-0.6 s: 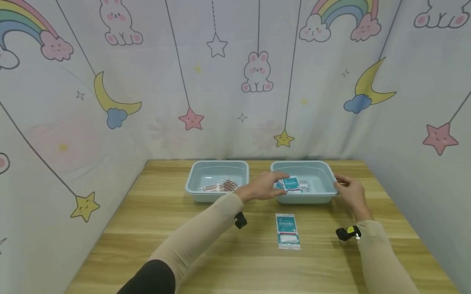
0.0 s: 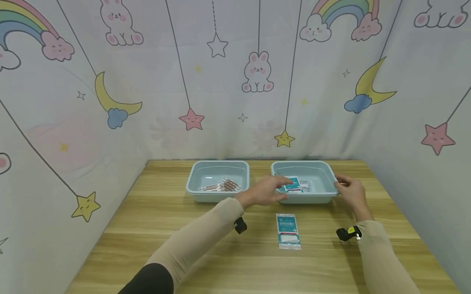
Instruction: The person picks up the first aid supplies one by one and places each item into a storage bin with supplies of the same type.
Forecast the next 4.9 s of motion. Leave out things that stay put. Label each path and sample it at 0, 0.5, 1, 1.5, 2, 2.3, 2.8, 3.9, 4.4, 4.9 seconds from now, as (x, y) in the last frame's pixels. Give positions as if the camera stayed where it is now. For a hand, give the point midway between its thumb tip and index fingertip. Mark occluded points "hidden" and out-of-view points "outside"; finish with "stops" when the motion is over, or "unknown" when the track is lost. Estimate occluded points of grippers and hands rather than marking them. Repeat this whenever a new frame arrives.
left hand: (287, 190) (288, 195) (288, 203) (288, 208) (287, 211) (286, 211) (285, 213) (282, 221) stops

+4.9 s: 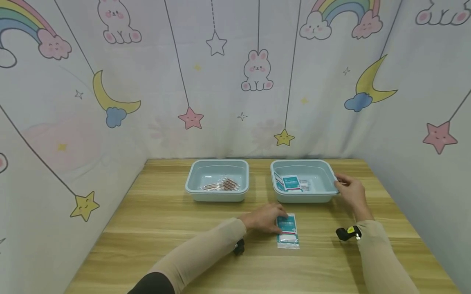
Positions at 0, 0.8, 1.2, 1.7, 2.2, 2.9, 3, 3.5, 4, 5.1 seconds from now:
teal and white packet: (288, 231) (284, 234) (286, 233) (289, 230) (290, 224) (293, 212) (293, 211) (294, 201) (296, 193) (298, 182)
left hand: (280, 223) (277, 226) (277, 225) (279, 222) (280, 216) (282, 204) (282, 202) (282, 194) (283, 187) (286, 177)

